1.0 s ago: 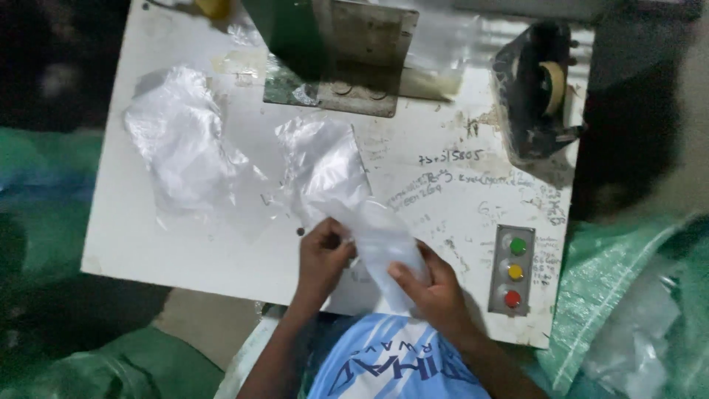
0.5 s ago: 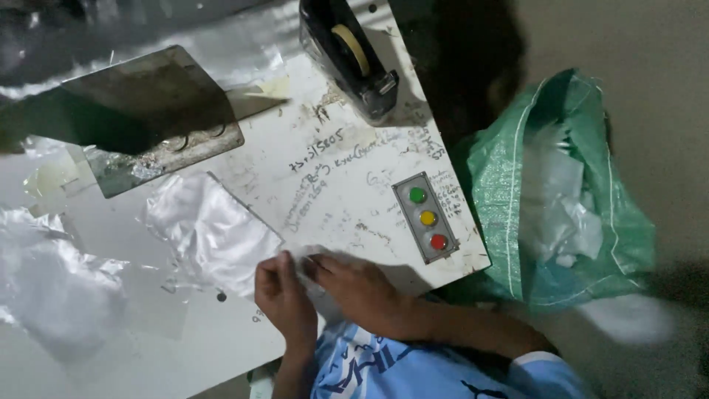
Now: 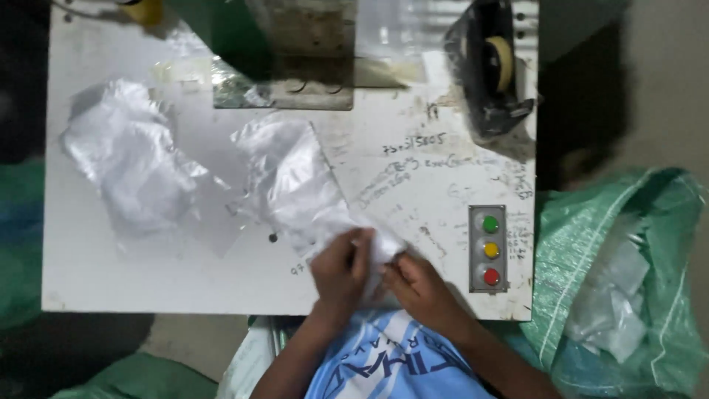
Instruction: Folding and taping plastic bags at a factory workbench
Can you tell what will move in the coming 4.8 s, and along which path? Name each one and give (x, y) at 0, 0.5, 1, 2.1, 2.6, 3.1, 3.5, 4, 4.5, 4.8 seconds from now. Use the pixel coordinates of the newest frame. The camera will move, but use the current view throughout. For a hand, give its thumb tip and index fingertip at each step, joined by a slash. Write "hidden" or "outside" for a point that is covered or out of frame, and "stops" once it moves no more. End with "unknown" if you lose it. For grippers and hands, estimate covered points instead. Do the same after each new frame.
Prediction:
white plastic bag bundle: (374, 250) (390, 233) (385, 251) (394, 274) (366, 226) (379, 228) (394, 234) (637, 262) hidden hidden
white plastic bag bundle: (290, 177) (290, 177) (290, 177) (290, 177) (290, 177) (290, 177) (290, 177) (294, 183) (369, 288) (380, 298)
strip of clear tape: hidden hidden hidden hidden (517, 94) (498, 169) (422, 228) hidden hidden hidden
left hand: (368, 237)/(364, 234) (390, 266)/(398, 236) (380, 227)/(377, 213) (384, 255)/(374, 253) (378, 252)/(373, 252) (399, 252)/(396, 256) (407, 251)/(400, 249) (288, 169)/(230, 160) (343, 286)/(352, 283) (357, 303)/(326, 331)
right hand: (381, 269)/(376, 274) (412, 239)/(413, 239) (389, 271)/(385, 239) (399, 248)/(397, 244) (514, 90)/(509, 110) (494, 174)/(493, 192) (414, 238)/(436, 224) (614, 277)/(622, 294) (390, 306)/(381, 255) (414, 283)/(408, 261)

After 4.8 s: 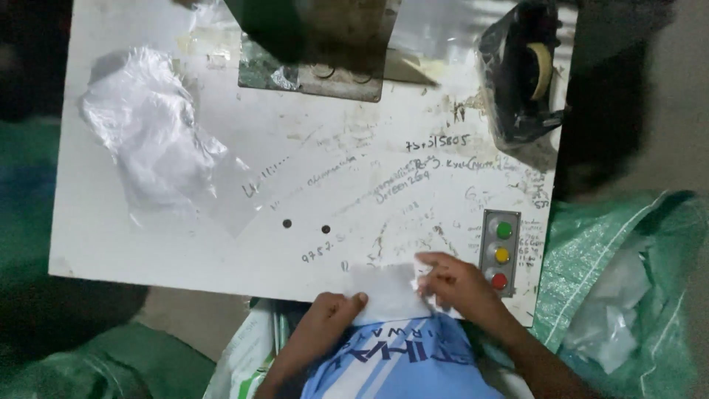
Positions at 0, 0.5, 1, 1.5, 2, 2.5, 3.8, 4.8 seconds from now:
white plastic bag bundle: (388, 292) (391, 256) (416, 243) (397, 240) (381, 241) (375, 248) (386, 264) (374, 226)
single clear plastic bag: (235, 194) (235, 194) (222, 191) (251, 209) (326, 227) (362, 236) (383, 262) (377, 235)
left hand: (366, 294)/(334, 320) (382, 263)/(378, 257) (257, 208)/(240, 205) (268, 212)/(268, 229) (333, 216)/(337, 229) (365, 222)/(359, 225) (372, 257)/(370, 235) (362, 257)/(359, 257)
right hand: (423, 279)/(417, 257) (389, 263)/(392, 250) (400, 252)/(399, 229) (381, 252)/(388, 242) (370, 250)/(376, 238) (374, 232)/(377, 211) (391, 262)/(393, 229) (583, 105)/(595, 104)

